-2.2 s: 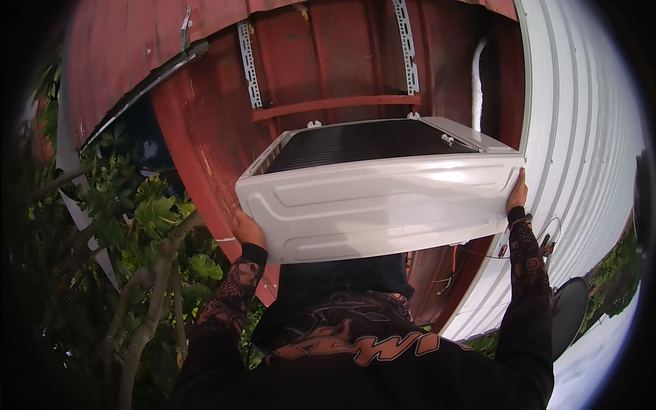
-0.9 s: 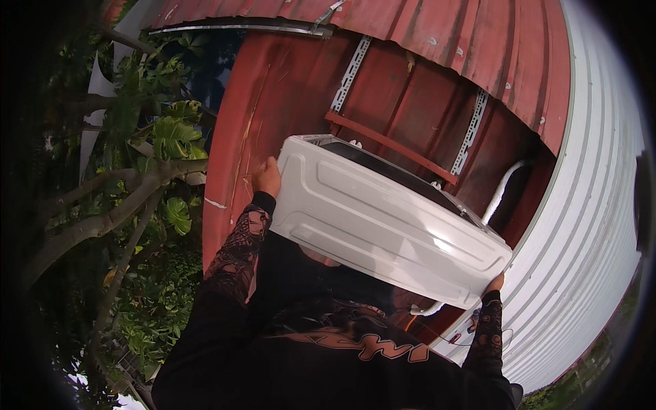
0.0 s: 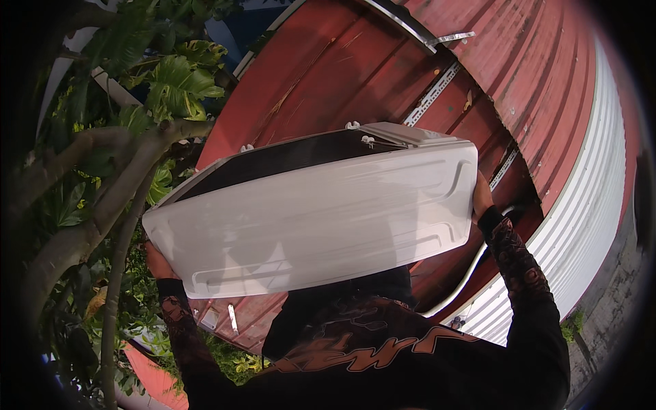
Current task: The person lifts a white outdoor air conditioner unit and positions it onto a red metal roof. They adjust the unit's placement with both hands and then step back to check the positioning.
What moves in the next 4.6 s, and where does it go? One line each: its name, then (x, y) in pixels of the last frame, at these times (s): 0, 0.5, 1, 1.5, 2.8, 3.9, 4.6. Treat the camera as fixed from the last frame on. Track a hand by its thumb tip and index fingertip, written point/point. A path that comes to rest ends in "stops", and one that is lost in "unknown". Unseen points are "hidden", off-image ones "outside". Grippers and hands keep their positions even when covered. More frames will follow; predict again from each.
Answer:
white outdoor air conditioner unit: (320, 210) (268, 119) (272, 105) (285, 103) (321, 133) (298, 194) (274, 233)
left hand: (150, 238)/(160, 233) (191, 232)/(199, 228) (196, 233)/(202, 232) (195, 220)/(191, 230) (238, 120)/(210, 113) (262, 152)/(249, 128) (238, 189)/(233, 179)
right hand: (474, 167)/(457, 168) (388, 64)/(385, 56) (341, 42)/(353, 50) (341, 36)/(350, 49) (324, 320)/(318, 321) (259, 333)/(255, 329) (255, 337)/(253, 333)

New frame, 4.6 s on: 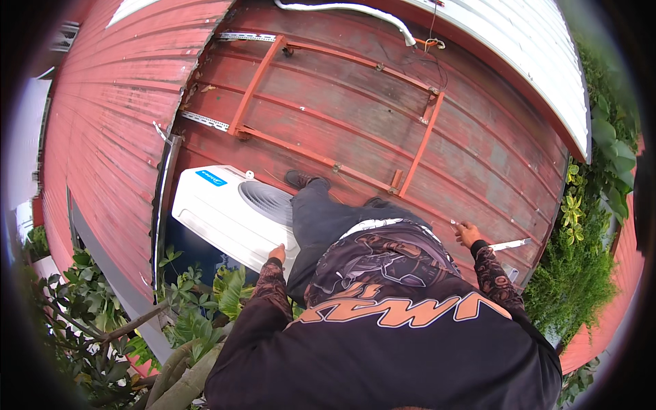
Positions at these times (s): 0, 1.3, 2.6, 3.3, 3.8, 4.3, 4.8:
white outdoor air conditioner unit: (234, 213) (235, 196) stops
left hand: (283, 243)/(282, 248) (280, 214)/(282, 221) (288, 185)/(290, 192) outside unknown
right hand: (457, 224)/(457, 226) (446, 233)/(447, 234) (444, 234)/(444, 238) (426, 273)/(423, 277) (431, 284)/(425, 286) (423, 302)/(418, 302) (406, 313)/(399, 313)

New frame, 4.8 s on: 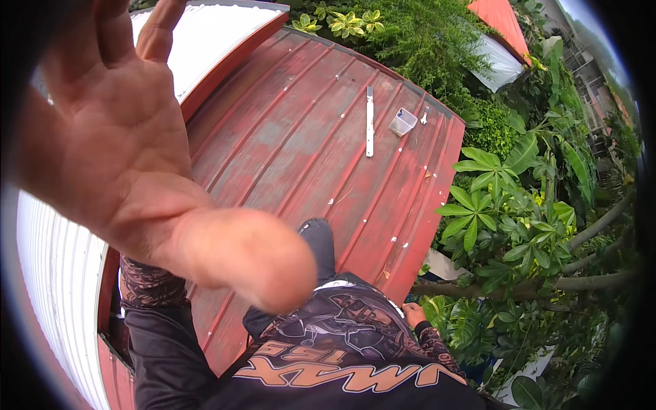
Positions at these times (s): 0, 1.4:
right hand: (403, 304)/(403, 306) (379, 144)/(384, 148)

